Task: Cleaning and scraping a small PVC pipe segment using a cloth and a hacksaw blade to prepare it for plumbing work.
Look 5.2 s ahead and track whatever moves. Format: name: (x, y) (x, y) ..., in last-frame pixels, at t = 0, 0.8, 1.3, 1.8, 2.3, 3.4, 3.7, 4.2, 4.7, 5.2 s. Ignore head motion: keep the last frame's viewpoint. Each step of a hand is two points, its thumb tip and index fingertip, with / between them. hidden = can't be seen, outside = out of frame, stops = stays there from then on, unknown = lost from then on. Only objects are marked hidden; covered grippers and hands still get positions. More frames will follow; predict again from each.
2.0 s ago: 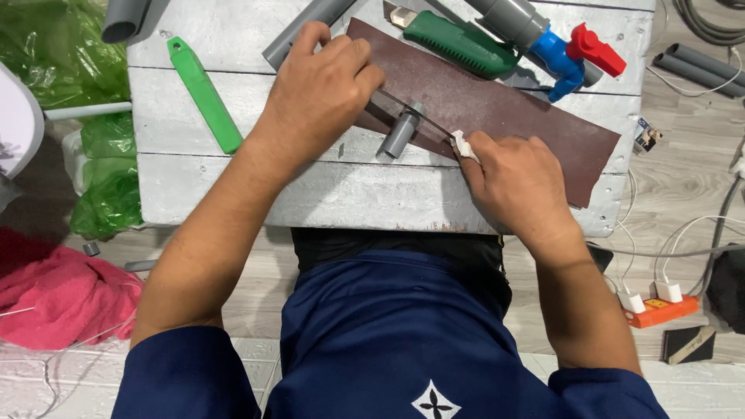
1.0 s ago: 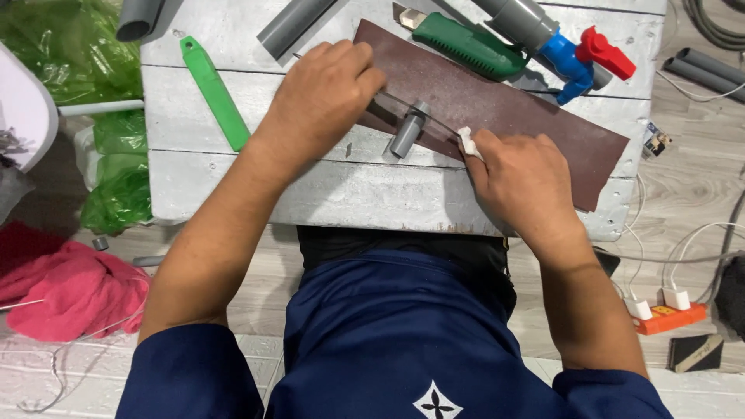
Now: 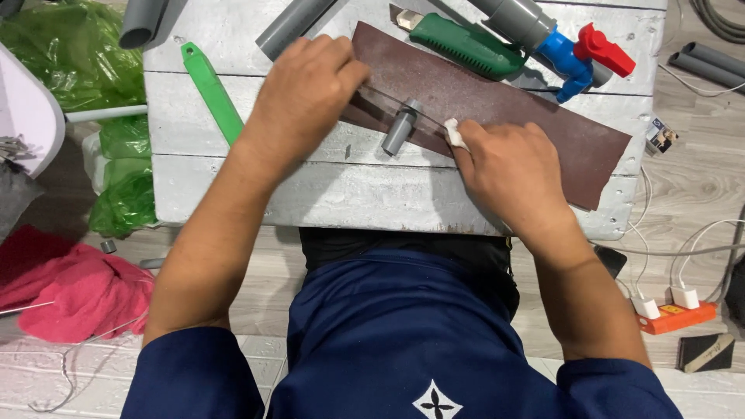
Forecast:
hacksaw blade with white cloth grip: (417, 112) (416, 113) (453, 137) (398, 100) (451, 133) (390, 102) (454, 143) (380, 103) (415, 122) (451, 146)
short gray PVC pipe segment: (400, 128) (405, 126) (423, 136) (399, 120) (428, 134) (401, 128) (423, 145) (371, 126) (384, 132) (419, 149)
medium-length gray PVC pipe: (298, 19) (298, 19) (298, 19) (303, 8) (328, 29) (350, 15) (326, 11) stops
left hand: (353, 73)/(359, 72) (349, 69)/(355, 71) (395, 90)/(397, 96) (326, 58)/(335, 62) (389, 88)/(397, 88) (319, 74)/(329, 76) (400, 97)/(404, 95) (308, 74)/(317, 76) (348, 79)/(355, 84) (395, 101)/(397, 102)
right hand: (458, 141)/(472, 136) (457, 143)/(468, 137) (492, 171)/(503, 168) (441, 131)/(451, 122) (489, 166)/(501, 165) (441, 128)/(450, 132) (491, 178)/(503, 177) (427, 134)/(439, 131) (456, 151)/(466, 149) (491, 179)/(507, 184)

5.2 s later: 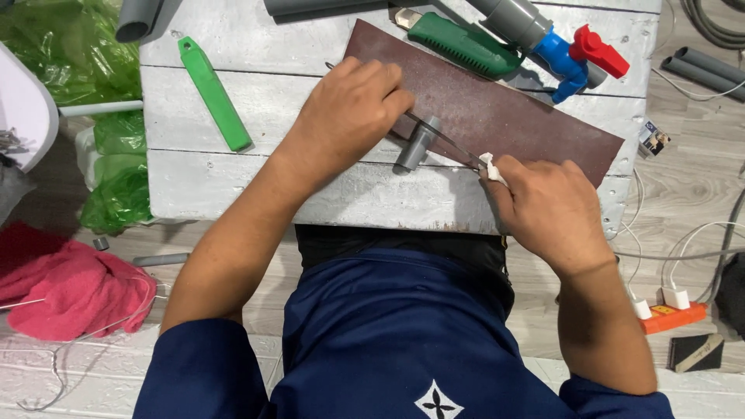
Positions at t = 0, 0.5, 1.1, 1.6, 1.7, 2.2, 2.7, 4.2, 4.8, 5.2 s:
hacksaw blade with white cloth grip: (452, 142) (454, 142) (433, 118) (388, 96) (399, 98) (436, 116) (482, 100) (403, 110) (410, 106) (412, 107)
short gray PVC pipe segment: (419, 143) (442, 155) (423, 146) (372, 145) (372, 145) (345, 160) (325, 170) (426, 122) (478, 121) (474, 123)
black smartphone: (604, 260) (604, 260) (604, 260) (604, 260) (604, 260) (604, 260) (604, 260) (604, 260) (561, 281) (564, 279)
left hand: (395, 97)/(398, 98) (393, 97)/(397, 99) (364, 70)/(365, 80) (312, 55)/(319, 58) (321, 60)/(327, 62) (318, 101)/(334, 98) (332, 165)/(303, 173) (407, 150)/(448, 129) (420, 147)/(457, 138) (421, 149)/(454, 141)
right hand: (491, 176)/(507, 181) (494, 171)/(509, 177) (481, 148)/(493, 146) (433, 123)/(443, 118) (443, 124)/(454, 120) (484, 145)/(494, 149) (510, 146)/(529, 156) (548, 368)/(560, 306) (552, 285)/(568, 282) (537, 283)/(578, 288)

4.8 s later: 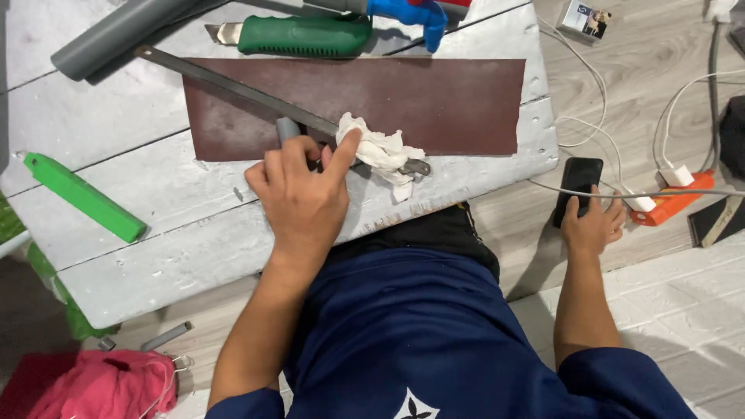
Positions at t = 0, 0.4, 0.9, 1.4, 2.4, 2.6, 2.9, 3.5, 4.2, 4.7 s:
short gray PVC pipe segment: (291, 137) (293, 137) (312, 131) (311, 132) (323, 130) (323, 129) (325, 129) (329, 127) (339, 127) (337, 127)
black smartphone: (577, 192) (578, 191) (574, 176) (577, 174) (567, 181) (563, 181) stops
left hand: (322, 145)/(352, 122) (325, 146)/(352, 124) (329, 151)/(354, 124) (332, 148)/(354, 124) (334, 148)/(356, 122) (334, 149)/(356, 122) (332, 150)/(355, 122) (336, 148)/(357, 120) stops
right hand: (571, 199)/(590, 188) (553, 203)/(601, 192) (549, 186)/(592, 180) (552, 189)/(599, 175) (553, 183)/(591, 184) (566, 184)/(588, 185) (565, 186)/(587, 183) (576, 184)/(579, 188) stops

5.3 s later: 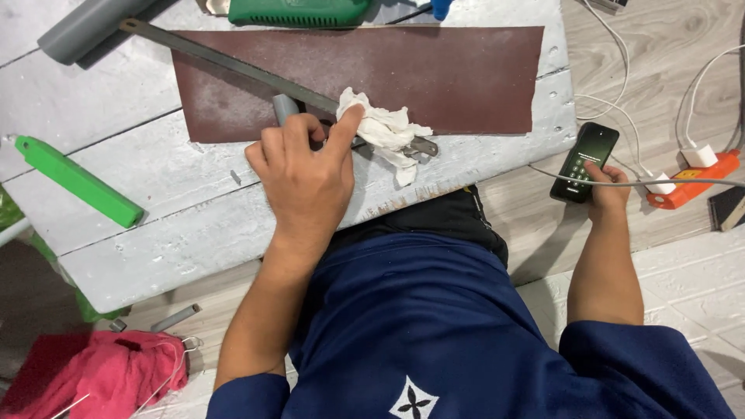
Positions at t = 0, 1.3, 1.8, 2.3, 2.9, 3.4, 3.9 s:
right hand: (593, 162)/(603, 165) (586, 177)/(597, 163) (596, 173)/(598, 164) (594, 171)/(597, 163) (590, 172)/(595, 163) (588, 166)/(595, 162) (599, 157)/(596, 162)

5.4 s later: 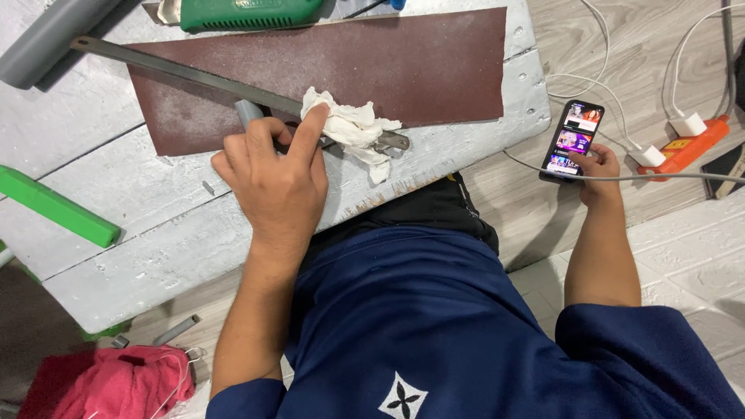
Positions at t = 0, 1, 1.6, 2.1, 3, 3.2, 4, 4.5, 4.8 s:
hacksaw blade with white cloth grip: (244, 91) (246, 91) (247, 91) (245, 97) (222, 102) (231, 98) (274, 89) (278, 99) (281, 40)
short gray PVC pipe segment: (250, 116) (253, 115) (253, 117) (250, 123) (222, 137) (220, 136) (234, 137) (242, 137) (248, 142)
black smartphone: (573, 141) (573, 141) (578, 138) (608, 156) (587, 177) stops
left hand: (305, 129)/(322, 102) (307, 127)/(323, 100) (304, 129)/(323, 100) (299, 132)/(316, 107) (267, 144)/(295, 108) (269, 148)/(276, 109) (251, 152)/(224, 140) (258, 156)/(232, 139) (260, 157)/(237, 143)
right hand: (574, 153)/(590, 144) (590, 141)/(591, 145) (560, 130)/(599, 135) (590, 158)/(641, 157) (343, 140)/(339, 124) (356, 134)/(337, 106) (388, 115)/(383, 102) (382, 90)/(373, 87) (381, 100)/(376, 77)

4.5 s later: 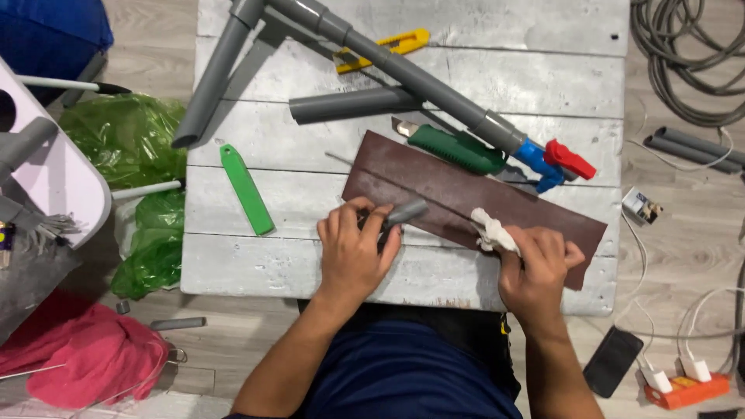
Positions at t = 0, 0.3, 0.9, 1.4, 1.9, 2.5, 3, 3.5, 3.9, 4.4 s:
hacksaw blade with white cloth grip: (428, 201) (460, 176) (467, 166) (460, 189) (470, 177) (468, 174) (450, 149) (427, 93) (407, 103) (396, 111)
short gray PVC pipe segment: (403, 213) (404, 218) (404, 222) (412, 225) stops
left hand: (399, 228)/(390, 209) (401, 230)/(392, 213) (404, 232)/(395, 212) (405, 230)/(394, 220) (403, 236)/(398, 223) (397, 237)/(397, 225) (421, 251)/(425, 234) (457, 168)/(454, 151) (445, 160)/(441, 149) (437, 160)/(438, 149)
right hand: (503, 235)/(500, 230) (503, 240)/(510, 228) (508, 240)/(517, 225) (510, 242)/(517, 229) (519, 242)/(525, 231) (514, 239)/(522, 228) (504, 237)/(513, 225) (456, 165)/(461, 146) (435, 170)/(443, 140) (448, 198)/(453, 128)

